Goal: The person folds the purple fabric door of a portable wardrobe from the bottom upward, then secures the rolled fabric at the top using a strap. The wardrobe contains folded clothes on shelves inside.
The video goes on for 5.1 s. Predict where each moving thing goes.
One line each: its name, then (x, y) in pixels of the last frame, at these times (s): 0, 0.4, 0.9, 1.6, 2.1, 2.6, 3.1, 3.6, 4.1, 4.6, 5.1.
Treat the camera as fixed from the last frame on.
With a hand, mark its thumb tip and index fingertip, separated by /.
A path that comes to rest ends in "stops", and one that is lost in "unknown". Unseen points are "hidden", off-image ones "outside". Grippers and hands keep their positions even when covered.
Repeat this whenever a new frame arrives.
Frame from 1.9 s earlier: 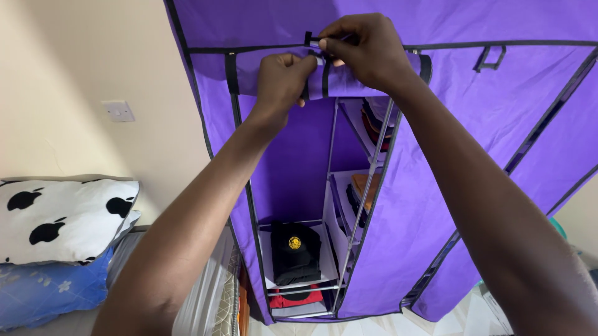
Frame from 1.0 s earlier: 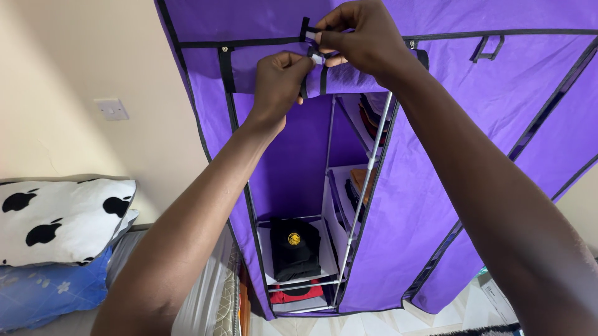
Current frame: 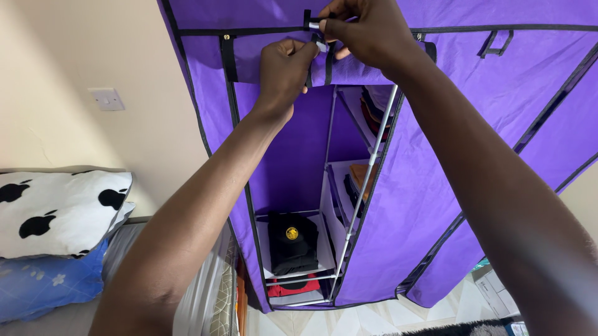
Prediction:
rolled purple fabric wardrobe door: (329, 63) (327, 62) (327, 60) (329, 58) (328, 58) (327, 58) (327, 59) (326, 61) (318, 63) stops
left hand: (317, 47)/(320, 58) (312, 43)/(319, 54) (307, 37)/(317, 47) (303, 35)/(314, 45) (306, 37)/(314, 46) (297, 39)/(302, 52) (305, 36)/(310, 48) (311, 34)/(314, 49) (300, 52)/(308, 53) (306, 48)/(302, 54) (303, 43)/(305, 41)
right hand: (322, 25)/(320, 24) (319, 29)/(319, 26) (322, 31)/(317, 28) (323, 29)/(318, 23) (323, 30)/(315, 26) (335, 44)/(314, 33) (334, 40)/(321, 29) (324, 31)/(328, 30) (315, 43)/(319, 51) (313, 46)/(313, 53) (317, 40)/(310, 52)

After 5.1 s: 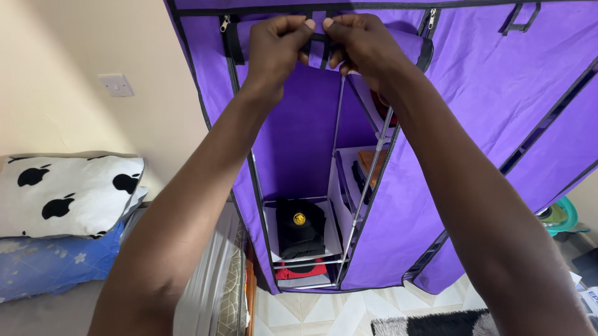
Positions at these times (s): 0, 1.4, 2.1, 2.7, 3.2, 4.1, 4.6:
left hand: (311, 26)/(313, 25) (262, 44)/(257, 50) (228, 52)/(228, 62) (222, 54)/(218, 53) (226, 57)/(229, 57) (219, 26)/(223, 59) (210, 52)/(222, 55)
right hand: (325, 24)/(318, 36) (372, 45)/(371, 56) (425, 31)/(402, 50) (428, 52)/(403, 67) (434, 65)/(410, 79) (438, 25)/(416, 48) (462, 43)/(437, 51)

